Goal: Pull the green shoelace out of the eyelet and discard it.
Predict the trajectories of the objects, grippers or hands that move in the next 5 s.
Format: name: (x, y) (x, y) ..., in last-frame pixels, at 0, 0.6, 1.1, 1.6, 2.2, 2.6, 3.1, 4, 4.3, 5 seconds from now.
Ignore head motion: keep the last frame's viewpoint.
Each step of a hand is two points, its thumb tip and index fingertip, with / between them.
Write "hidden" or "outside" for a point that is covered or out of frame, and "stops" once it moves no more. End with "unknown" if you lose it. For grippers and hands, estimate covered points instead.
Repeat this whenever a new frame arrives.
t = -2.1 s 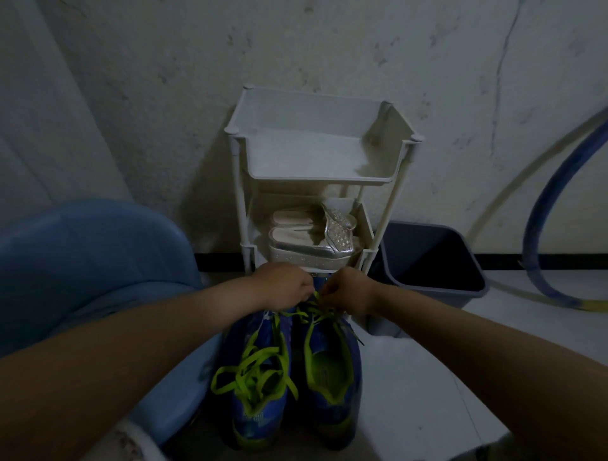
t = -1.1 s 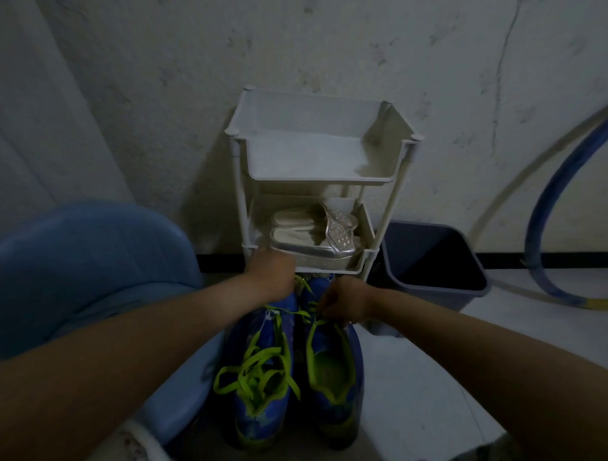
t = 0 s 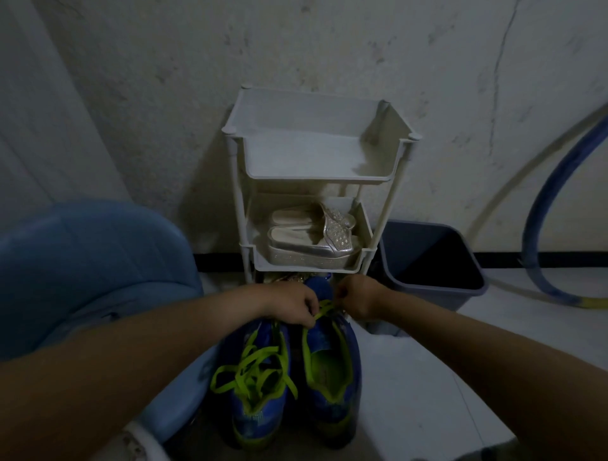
neon green shoelace: (326, 307) (319, 308) (325, 304) (320, 306) (320, 308) (328, 294) (316, 307) (318, 308) (325, 307) (333, 308)
right hand: (338, 302)/(339, 307) (320, 311)/(328, 313) (334, 299)/(326, 289) (321, 312)/(335, 316) (320, 307)/(317, 307) (340, 276)/(345, 284) (314, 313)/(319, 312) (317, 315)/(324, 316) (331, 295)/(337, 298) (334, 290)/(327, 287)

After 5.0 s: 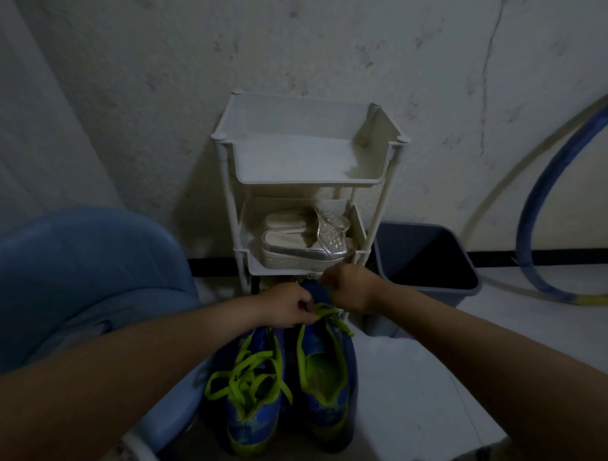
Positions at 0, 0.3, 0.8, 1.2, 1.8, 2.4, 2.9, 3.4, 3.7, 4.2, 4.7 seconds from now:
neon green shoelace: (327, 311) (321, 311) (330, 314) (316, 310) (313, 313) (306, 298) (310, 303) (302, 289) (306, 284) (301, 274) (310, 299)
left hand: (315, 318)/(312, 318) (315, 322)/(314, 319) (314, 311)/(319, 307) (306, 302)/(306, 310) (310, 313)/(310, 312) (298, 286)/(298, 294) (312, 279)/(304, 293) (292, 260)/(294, 270) (302, 247)/(309, 259) (285, 239)/(286, 255) (311, 265)/(318, 264)
right hand: (327, 293)/(321, 290) (324, 312)/(334, 316) (344, 307)/(342, 307) (323, 318)/(319, 307) (318, 318)/(317, 313) (319, 310)/(323, 315) (310, 284)/(316, 292) (318, 302)/(322, 308) (308, 275)/(309, 283) (316, 303)/(323, 311) (308, 277)/(312, 285)

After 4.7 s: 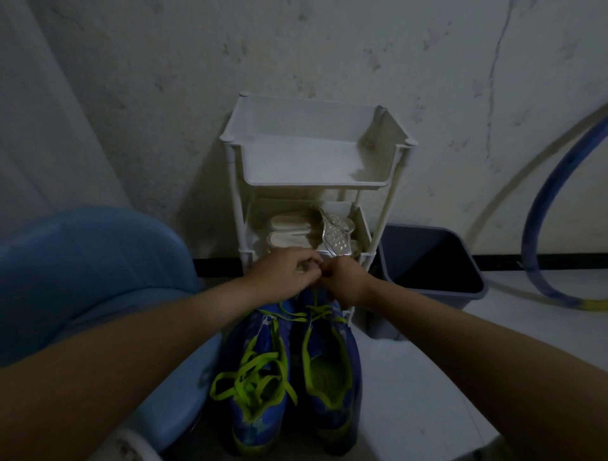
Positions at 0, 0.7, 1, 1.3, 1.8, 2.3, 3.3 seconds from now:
neon green shoelace: (315, 300) (311, 297) (312, 306) (306, 291) (288, 299) (288, 313) (321, 307)
left hand: (318, 266)/(324, 266) (293, 261)/(305, 265) (316, 276)/(300, 288) (308, 273)/(294, 284) (275, 280)/(273, 280) (268, 289)/(261, 288) (311, 325)/(314, 309)
right hand: (314, 278)/(318, 287) (313, 292)/(317, 301) (308, 290)/(312, 299) (313, 302)/(320, 308) (309, 301)/(311, 305) (318, 312)/(315, 309) (332, 301)/(333, 302)

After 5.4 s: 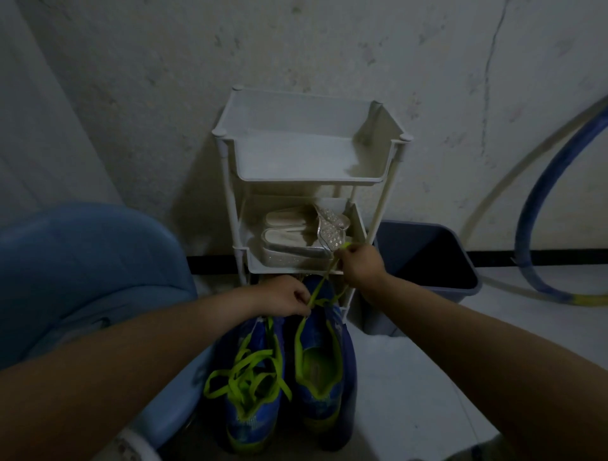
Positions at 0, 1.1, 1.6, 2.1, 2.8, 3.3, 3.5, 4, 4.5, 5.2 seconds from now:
neon green shoelace: (323, 282) (332, 281) (318, 304) (313, 304) (305, 307) (309, 294) (308, 291) (308, 283) (303, 274) (301, 271)
left hand: (313, 312)/(312, 309) (312, 309)/(313, 297) (303, 314)/(304, 317) (309, 300)/(309, 304) (311, 294)/(310, 299) (308, 281)/(308, 287) (303, 276)/(306, 284) (307, 268)/(303, 276) (292, 258)/(290, 274) (288, 233)/(287, 250)
right hand: (340, 252)/(336, 260) (343, 256)/(343, 272) (320, 309)/(322, 300) (317, 317)/(314, 295) (315, 317)/(314, 302) (320, 304)/(318, 300) (318, 300)/(317, 298) (310, 278)/(312, 282) (310, 279)/(312, 286) (311, 299)/(313, 299)

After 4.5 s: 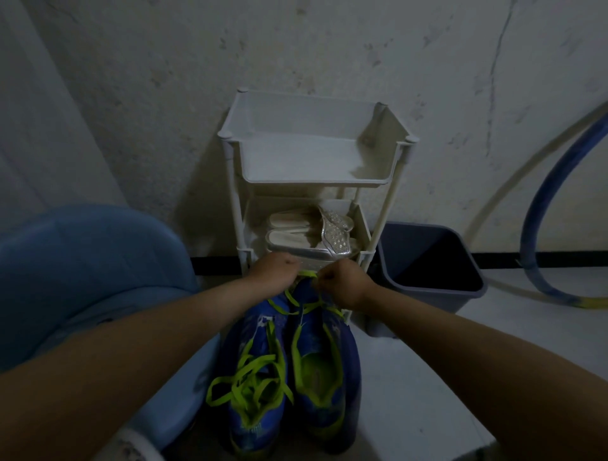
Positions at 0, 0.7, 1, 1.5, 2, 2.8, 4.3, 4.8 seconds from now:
neon green shoelace: (308, 276) (306, 273) (306, 288) (307, 271) (309, 287) (304, 294) (313, 299) (316, 277)
left hand: (297, 260)/(295, 276) (293, 235)/(292, 251) (289, 257)/(306, 250) (297, 249)/(298, 263) (301, 267)/(320, 254) (302, 278)/(316, 268) (308, 320)/(306, 307) (311, 279)/(310, 285)
right hand: (315, 281)/(316, 288) (316, 301)/(317, 301) (314, 290)/(317, 297) (310, 288)/(315, 295) (308, 288)/(313, 297) (310, 297)/(312, 302) (322, 300)/(323, 288) (317, 292)/(320, 267)

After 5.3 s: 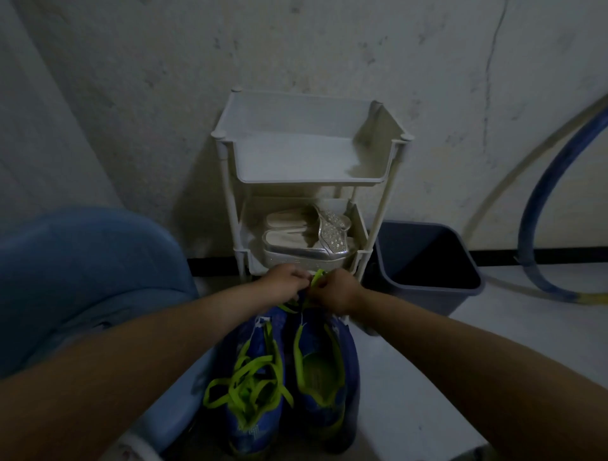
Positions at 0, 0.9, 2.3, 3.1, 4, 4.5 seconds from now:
neon green shoelace: (316, 278) (310, 268) (326, 255) (323, 270) (358, 335) (358, 335)
left hand: (307, 279)/(312, 280) (311, 265)/(316, 269) (309, 287)/(308, 296) (309, 306)/(313, 303) (306, 301)/(303, 303) (313, 303)/(313, 305)
right hand: (308, 291)/(314, 300) (306, 291)/(309, 300) (319, 254)/(317, 269) (340, 297)/(343, 300) (312, 305)/(315, 303) (316, 304)/(317, 300)

